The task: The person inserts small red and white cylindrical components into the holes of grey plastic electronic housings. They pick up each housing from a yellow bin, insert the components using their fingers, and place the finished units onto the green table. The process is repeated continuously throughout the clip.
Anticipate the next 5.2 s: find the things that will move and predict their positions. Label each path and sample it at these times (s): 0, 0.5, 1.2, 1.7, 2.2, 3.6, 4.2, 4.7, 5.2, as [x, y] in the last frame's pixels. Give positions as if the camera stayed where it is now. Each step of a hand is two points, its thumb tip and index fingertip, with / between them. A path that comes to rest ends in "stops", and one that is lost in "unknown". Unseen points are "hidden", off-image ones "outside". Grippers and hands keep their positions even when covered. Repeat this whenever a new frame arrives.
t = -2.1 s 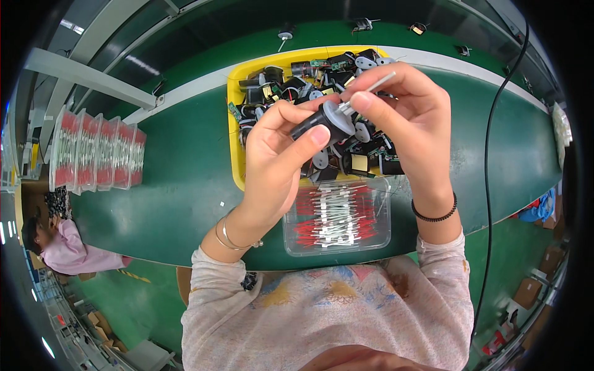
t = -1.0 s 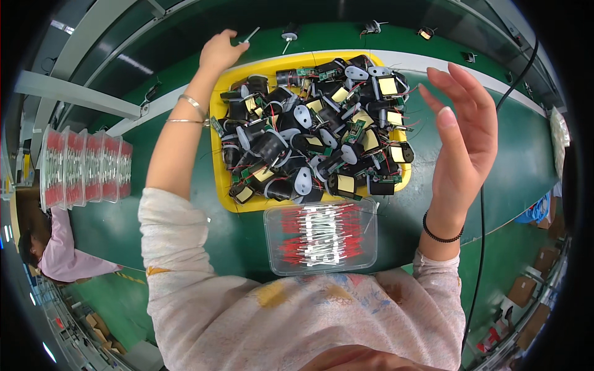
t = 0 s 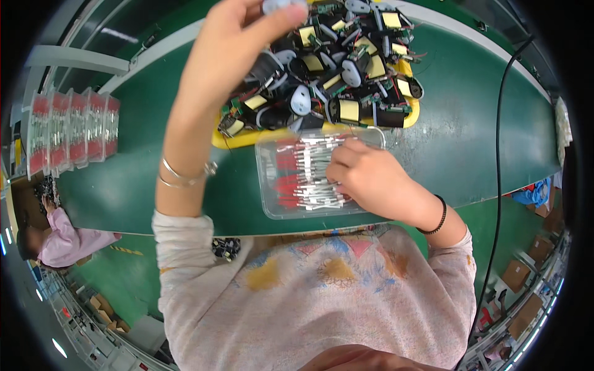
black housing with grey cap: [281, 6] [304, 67] [326, 111] [331, 107] [321, 86] [317, 84] [327, 92] [315, 82] [306, 96]
white rod with red wires: hidden [363, 172] [389, 81] [419, 77] [428, 172] [362, 175] [338, 151] [343, 111] hidden
left hand: [304, 22]/[304, 1] [312, 100]/[311, 45] [325, 153]/[352, 105] [330, 155]/[342, 102] [335, 103]/[327, 57] [323, 95]/[316, 61] [321, 106]/[324, 63] [323, 111]/[306, 67] [315, 117]/[305, 87]
right hand: [344, 186]/[341, 177] [372, 176]/[366, 154] [389, 62]/[369, 44] [410, 57]/[414, 35] [399, 154]/[450, 121] [367, 151]/[423, 133] [355, 133]/[382, 104] [380, 101]/[385, 79] [370, 115]/[364, 92]

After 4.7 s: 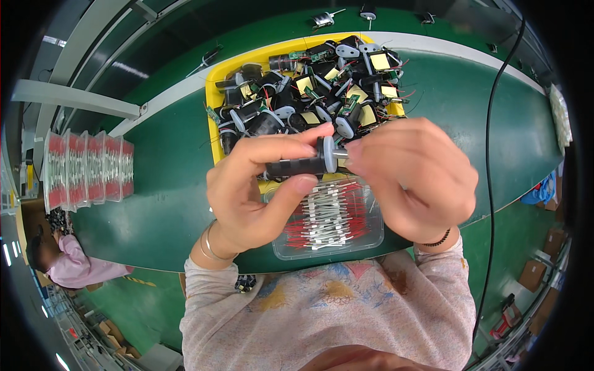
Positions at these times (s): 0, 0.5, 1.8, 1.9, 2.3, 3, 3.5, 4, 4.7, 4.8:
black housing with grey cap: [306, 160] [298, 171] [274, 22] stops
white rod with red wires: [342, 154] hidden [287, 17] [287, 17] hidden hidden hidden hidden hidden hidden
black housing with grey cap: hidden hidden hidden hidden [347, 44] [293, 146] [290, 158] [321, 198] [323, 165] [323, 165]
white rod with red wires: hidden hidden hidden hidden hidden hidden [381, 140] [363, 129] [420, 197] [412, 206]
left hand: [316, 176]/[299, 143] [311, 181]/[300, 158] [279, 21]/[272, 15] [289, 24]/[283, 14] [336, 50]/[344, 35] [291, 171]/[291, 124] [297, 188]/[289, 124] [315, 235]/[332, 180] [334, 185]/[309, 143] [334, 181]/[309, 144]
right hand: [364, 163]/[364, 151] [356, 175]/[348, 162] [471, 70]/[461, 32] [474, 72]/[463, 35] [490, 117]/[483, 70] [346, 214]/[339, 207] [376, 156]/[372, 143] [363, 134]/[359, 120] [383, 192]/[421, 184] [373, 199]/[408, 194]

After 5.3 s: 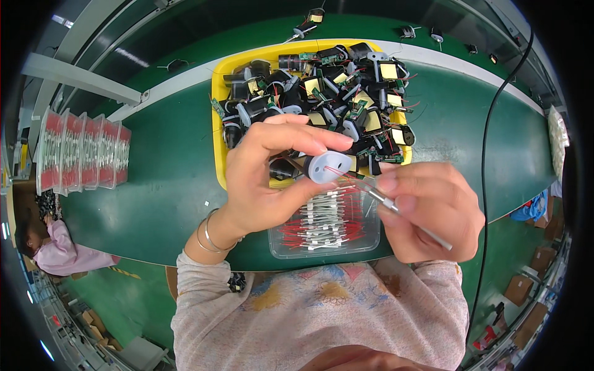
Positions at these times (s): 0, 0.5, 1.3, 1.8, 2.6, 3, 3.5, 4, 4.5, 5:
black housing with grey cap: [326, 168] [323, 166] [318, 166] [315, 166] [314, 167] [315, 168] [315, 173] stops
white rod with red wires: [397, 210] [384, 214] [391, 213] [375, 223] [374, 228] [377, 229] [385, 230] [388, 226] [378, 233] [395, 216]
right hand: [380, 199]/[405, 195] [366, 204]/[399, 205] [370, 202]/[395, 196] [360, 211]/[384, 206] [364, 217]/[390, 210] [365, 211]/[396, 212] [365, 219]/[402, 215] [366, 216]/[407, 206] [359, 223]/[401, 215] [374, 214]/[406, 203]

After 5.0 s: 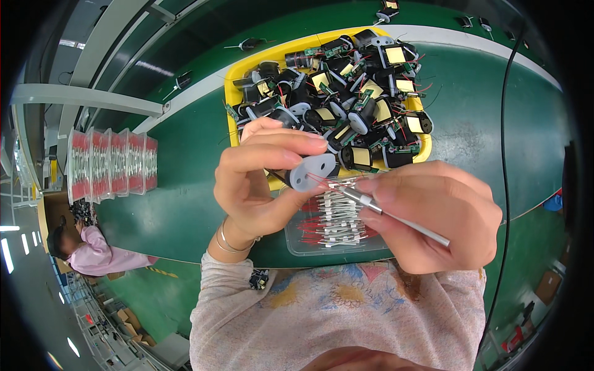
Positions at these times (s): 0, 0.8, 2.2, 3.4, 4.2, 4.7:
black housing with grey cap: [309, 173] [306, 174] [309, 202] [300, 82] [358, 16] [358, 16]
white rod with red wires: [385, 211] [370, 228] [353, 189] [351, 53] [336, 14] [336, 14]
left hand: [323, 182]/[286, 157] [325, 185]/[283, 158] [321, 219]/[302, 196] [284, 81]/[275, 71] [319, 93]/[329, 78] [289, 74]/[289, 57]
right hand: [367, 210]/[391, 198] [351, 217]/[391, 202] [362, 224]/[355, 193] [328, 56]/[322, 22] [434, 119]/[418, 135] [365, 215]/[358, 210]

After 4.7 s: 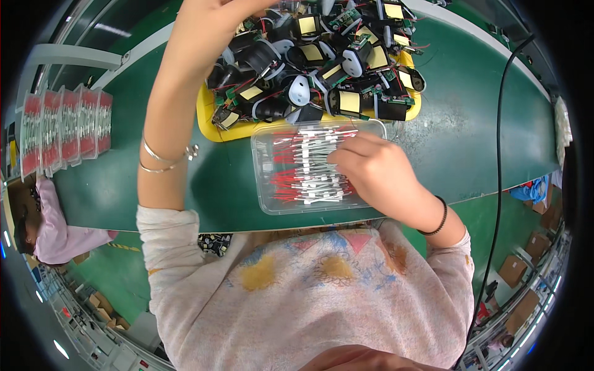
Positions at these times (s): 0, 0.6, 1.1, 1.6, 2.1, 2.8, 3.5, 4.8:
black housing with grey cap: hidden [296, 22] [318, 41] [257, 5] [335, 77] [332, 42] [333, 45] [311, 47]
white rod with red wires: hidden hidden [294, 131] [346, 76] [370, 42] [455, 62] [456, 96] [343, 55]
left hand: outside [268, 25]/[291, 5] [292, 44]/[316, 13] [272, 31]/[294, 13] [297, 89]/[315, 105] [324, 85]/[314, 36] [322, 86]/[317, 41] [321, 107]/[292, 61]
right hand: [350, 170]/[342, 163] [357, 155]/[346, 148] [335, 117]/[325, 110] [386, 55]/[378, 54] [354, 72]/[352, 15] [425, 81]/[441, 55] [404, 107]/[442, 82] [370, 103]/[372, 68]

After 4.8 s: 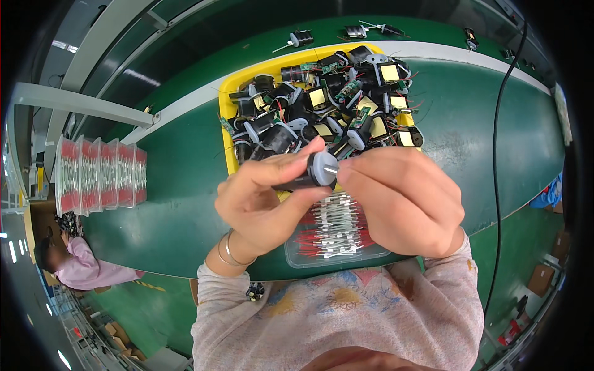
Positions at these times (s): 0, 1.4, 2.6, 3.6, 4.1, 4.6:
black housing with grey cap: [310, 173] [286, 144] hidden [246, 64] stops
white rod with red wires: [333, 170] [332, 105] hidden [264, 54] stops
black housing with grey cap: hidden hidden [268, 132] [290, 162] [320, 208] [317, 172]
white rod with red wires: hidden hidden hidden [343, 218] [366, 173] [424, 204]
left hand: [326, 194]/[302, 163] [303, 150]/[283, 114] [276, 142]/[276, 112] [304, 190]/[290, 139] [322, 243]/[330, 195] [331, 190]/[309, 152]
right hand: [362, 189]/[357, 171] [324, 109]/[320, 104] [355, 224]/[351, 218] [341, 227]/[340, 212] [353, 177]/[351, 149] [390, 227]/[427, 182]

